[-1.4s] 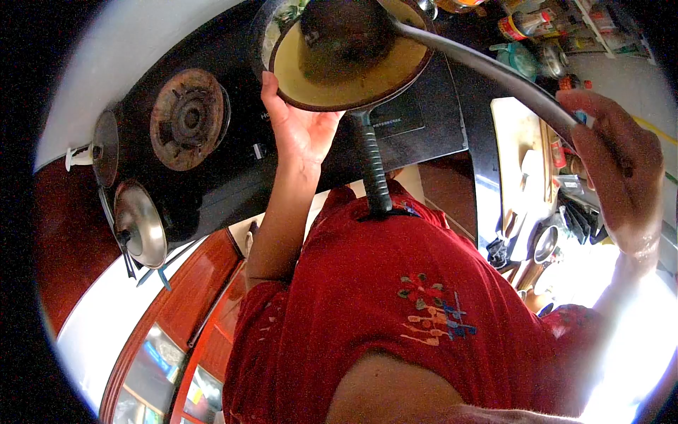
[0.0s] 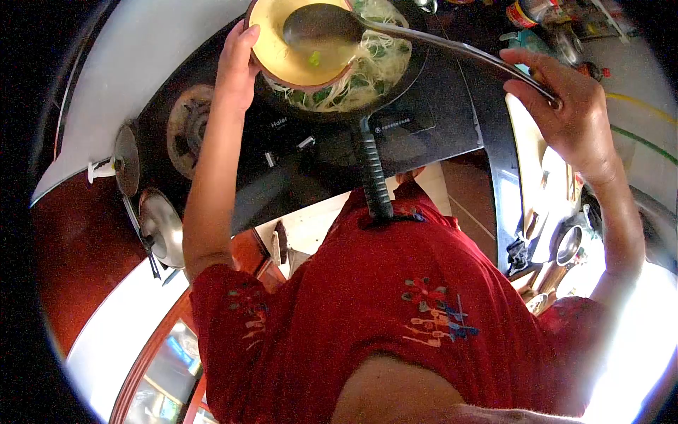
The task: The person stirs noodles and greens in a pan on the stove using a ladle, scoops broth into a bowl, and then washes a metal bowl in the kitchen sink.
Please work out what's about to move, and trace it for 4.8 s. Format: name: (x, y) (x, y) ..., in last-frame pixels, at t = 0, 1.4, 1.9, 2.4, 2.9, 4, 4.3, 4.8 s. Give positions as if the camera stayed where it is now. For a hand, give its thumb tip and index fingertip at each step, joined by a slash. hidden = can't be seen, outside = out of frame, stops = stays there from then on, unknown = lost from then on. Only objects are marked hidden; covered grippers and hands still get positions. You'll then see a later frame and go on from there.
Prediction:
yellow bowl with brown rim: (301, 40) (264, 26) (260, 44) (257, 40) (297, 45) (304, 60) (275, 36) (259, 27)
long metal ladle: (413, 36) (445, 23) (459, 59) (469, 29) (424, 42) (482, 24) (477, 36) (451, 46)
pair of wooden chopsticks: hidden (577, 98) (550, 159) (566, 178) (556, 198) hidden hidden (604, 142)
left hand: (252, 27)/(262, 16) (215, 34)/(205, 20) (205, 54)/(211, 39) (207, 49)/(215, 41) (227, 46)/(261, 38) (237, 54)/(267, 46) (262, 59)/(216, 32) (235, 53)/(188, 18)
right hand: (512, 85)/(511, 56) (487, 66)/(491, 53) (522, 74)/(515, 75) (577, 75)/(560, 70) (559, 80)/(535, 78) (585, 130)/(588, 114) (567, 118)/(568, 103) (511, 109)/(513, 98)

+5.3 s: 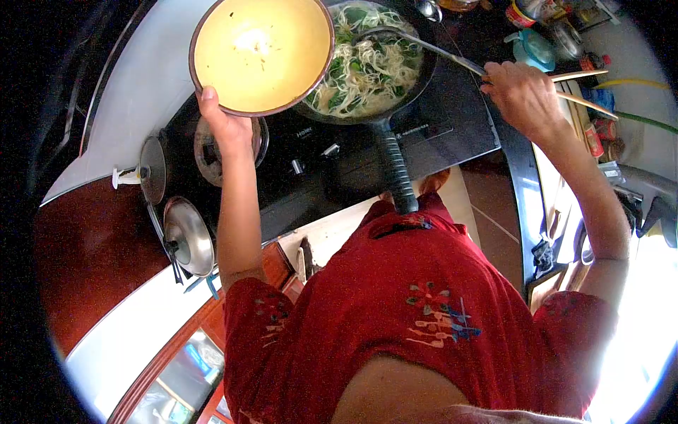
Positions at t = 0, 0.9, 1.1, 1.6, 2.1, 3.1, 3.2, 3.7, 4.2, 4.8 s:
yellow bowl with brown rim: (262, 53) (266, 50) (269, 57) (280, 59) (279, 61) (276, 63) (277, 63) (281, 61) (283, 55) (325, 59)
long metal ladle: (434, 49) (445, 38) (436, 38) (460, 55) (470, 55) (449, 58) (448, 58) (451, 62) (465, 42) (447, 54)
pair of wooden chopsticks: (581, 90) (562, 107) (557, 121) (544, 153) (556, 163) (541, 148) (540, 147) (538, 150) (564, 166) (583, 185)
left hand: (204, 87)/(213, 62) (219, 64)/(230, 55) (222, 74)/(232, 61) (231, 76)/(238, 62) unknown
right hand: (490, 84)/(490, 68) (486, 79)/(494, 66) (479, 75)/(486, 68) (529, 69)/(536, 83) (537, 76)/(532, 83) (498, 66)/(493, 67) (500, 65)/(495, 67) (504, 72)/(497, 73) (563, 72)/(547, 68) (581, 76)/(555, 76)

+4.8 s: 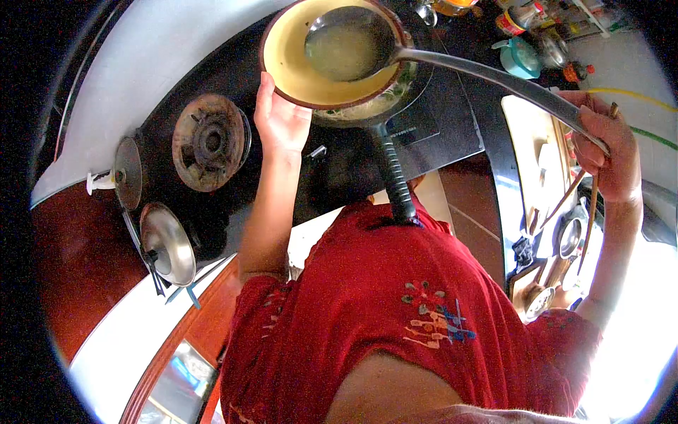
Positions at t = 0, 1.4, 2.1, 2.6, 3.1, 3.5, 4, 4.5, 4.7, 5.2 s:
yellow bowl with brown rim: (328, 58) (339, 92) (360, 62) (344, 63) (306, 39) (320, 22) (343, 26) (316, 17) (300, 22) (436, 42)
long metal ladle: (461, 66) (486, 47) (454, 72) (445, 74) (463, 45) (472, 60) (478, 94) (470, 91) (425, 82) (443, 112)
pair of wooden chopsticks: (578, 196) hidden (614, 147) (639, 147) (601, 139) (579, 135) (599, 149) (584, 135) (547, 128) (581, 132)
left hand: (261, 74)/(282, 53) (257, 85)/(300, 69) (277, 57)/(318, 41) (256, 65)/(297, 46) (279, 40)/(235, 25) (297, 33)/outside (304, 33)/outside (284, 31)/outside (233, 29)/(231, 13) (359, 10)/(367, 3)
right hand: (586, 103)/(559, 97) (612, 171)/(614, 140) (539, 170)/(546, 141) (559, 183)/(566, 154) (531, 110)/(534, 87) (535, 133)/(541, 108) (546, 167)/(555, 146) (521, 148)/(523, 131) (474, 140)/(470, 117) (547, 122)/(554, 111)

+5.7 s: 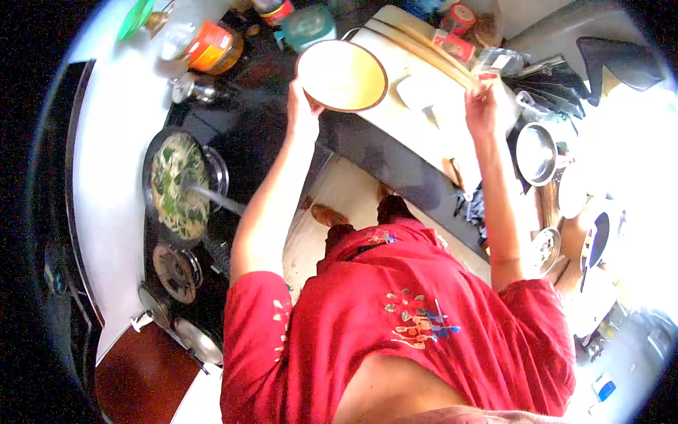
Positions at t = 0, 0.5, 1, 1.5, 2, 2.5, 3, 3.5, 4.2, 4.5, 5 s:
yellow bowl with brown rim: (341, 76) (371, 66) (336, 86) stops
long metal ladle: (214, 197) (214, 197) (214, 197) (176, 192) (153, 213) (167, 145) (186, 183) (141, 167) (183, 185) (159, 190) (144, 159)
pair of wooden chopsticks: (436, 57) (394, 70) (340, 100) stops
left hand: (297, 76)/(311, 72) (338, 80)/(339, 79) (206, 222)/(204, 192) (218, 292)/(214, 283) (221, 277)/(218, 266) (219, 259)/(216, 254) (222, 260)/(220, 254) (225, 261)/(220, 255) (230, 264)/(220, 256) stops
right hand: (495, 86)/(487, 83) (436, 80)/(425, 83) (312, 179)/(310, 174) (200, 193)/(197, 173) (163, 191)/(149, 194) (188, 125)/(185, 114) (188, 168)/(199, 180) (150, 152)/(157, 143) (183, 172)/(191, 182) (157, 179)/(169, 180) (151, 144)/(149, 136)

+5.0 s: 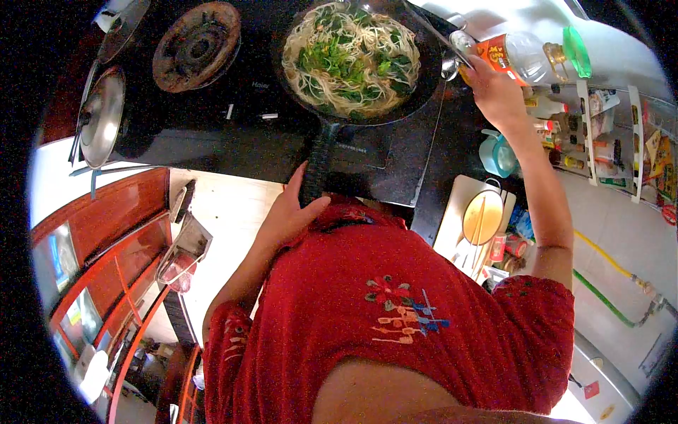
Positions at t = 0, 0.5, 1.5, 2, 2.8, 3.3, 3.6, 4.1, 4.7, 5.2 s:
long metal ladle: (434, 33) (429, 113) (409, 62) (456, 108) (415, 43) (430, 107) (407, 97) (460, 62) (404, 102) (442, 62)
right hand: (471, 71)/(473, 59) (460, 130)/(445, 135) (453, 110)/(444, 89) (499, 166)/(496, 148) (440, 90)/(442, 78) (469, 168)/(468, 150) (452, 157)/(451, 141) (487, 122)/(491, 102) (431, 125)/(414, 127) (489, 118)/(479, 111)

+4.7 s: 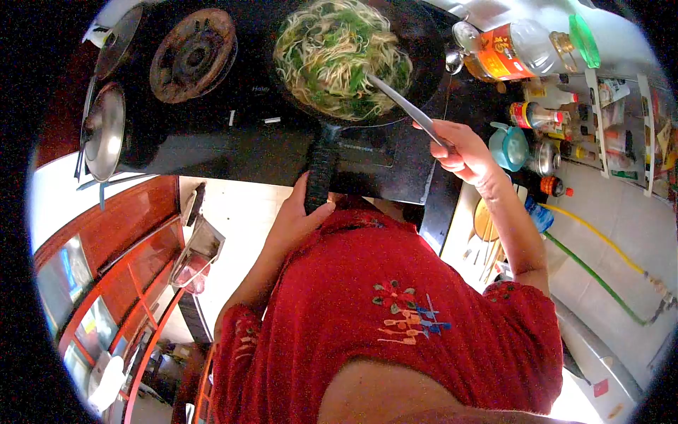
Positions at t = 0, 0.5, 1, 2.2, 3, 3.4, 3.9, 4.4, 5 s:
long metal ladle: (405, 105) (442, 60) (423, 58) (444, 54) (442, 62) (437, 49) (439, 103) (454, 35) (411, 83)
right hand: (436, 125)/(418, 127) (496, 116)/(485, 108) (449, 94)/(447, 85) (483, 105)/(483, 84) (487, 103)/(479, 86) (473, 92)/(469, 71) (484, 130)/(469, 120) (504, 87)/(499, 65) (474, 124)/(458, 107)

